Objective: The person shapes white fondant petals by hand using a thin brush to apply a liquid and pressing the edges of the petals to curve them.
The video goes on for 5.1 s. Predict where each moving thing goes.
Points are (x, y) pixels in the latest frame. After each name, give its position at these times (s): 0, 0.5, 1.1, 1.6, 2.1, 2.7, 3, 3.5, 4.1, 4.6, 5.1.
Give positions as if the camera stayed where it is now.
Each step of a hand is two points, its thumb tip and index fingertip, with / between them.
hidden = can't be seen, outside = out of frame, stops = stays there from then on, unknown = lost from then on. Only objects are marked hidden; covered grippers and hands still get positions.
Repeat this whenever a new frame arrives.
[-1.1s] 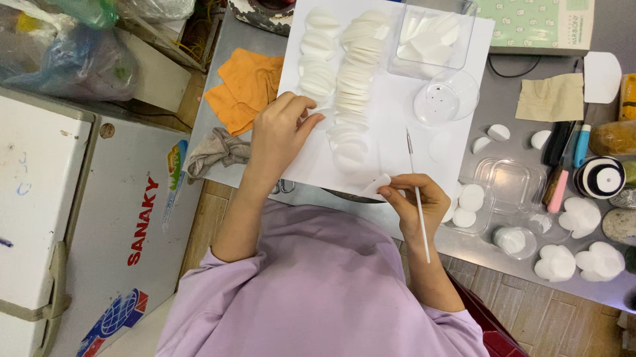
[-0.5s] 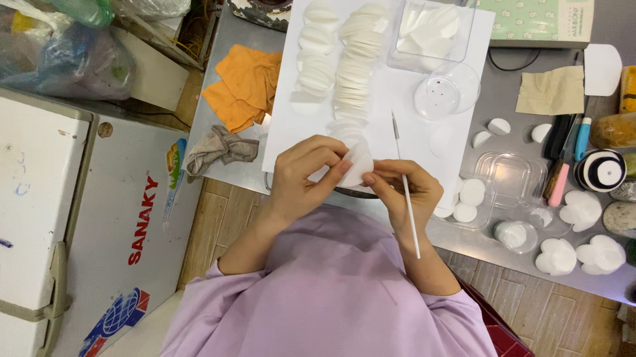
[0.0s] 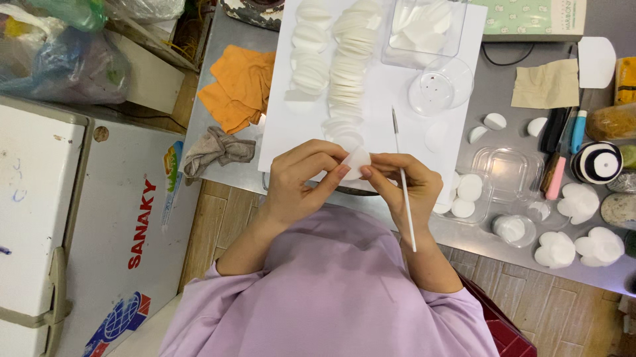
thin white brush: (403, 179) (402, 179) (392, 187) (401, 180) (491, 88) (449, 207) (446, 213) (442, 215) (443, 195) (493, 192) (498, 171)
white fondant petal: (356, 164) (357, 163) (349, 177) (356, 174) (358, 169) (356, 172) (356, 174) (357, 170) (408, 206) (456, 182) (452, 164)
left hand: (346, 165)/(337, 171) (349, 169)/(340, 172) (346, 174)/(331, 149) (351, 171)/(353, 162) (345, 168)/(349, 152) (348, 167)/(353, 155) (348, 169)/(353, 157) (349, 165)/(356, 152) (406, 189)/(413, 167) (413, 36)/(409, 18) (412, 55)/(426, 52)
right hand: (365, 168)/(372, 158) (365, 169)/(373, 158) (358, 181)/(366, 170) (362, 173)/(372, 160) (456, 75)/(463, 82) (423, 201)/(415, 187) (415, 206)/(406, 193) (416, 212)/(404, 196) (405, 201)/(411, 191) (466, 184)/(476, 177) (464, 166)/(474, 164)

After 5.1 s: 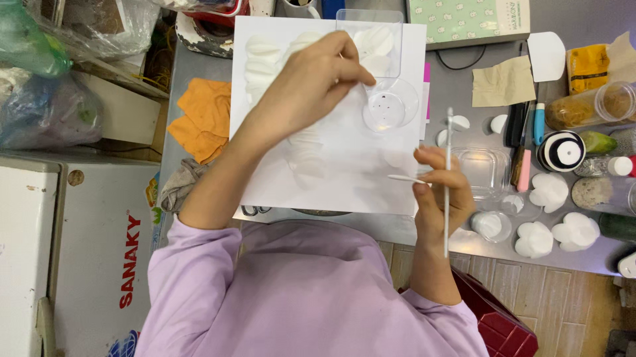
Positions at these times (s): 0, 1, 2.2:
thin white brush: (447, 182) (409, 179) (406, 182)
white fondant petal: (405, 178) (369, 162) (371, 164)
left hand: (353, 80)/(364, 77) (354, 166)/(352, 164) (356, 172)/(353, 171)
right hand: (416, 180)/(426, 177) (378, 163)/(382, 159) (376, 163)/(381, 161)

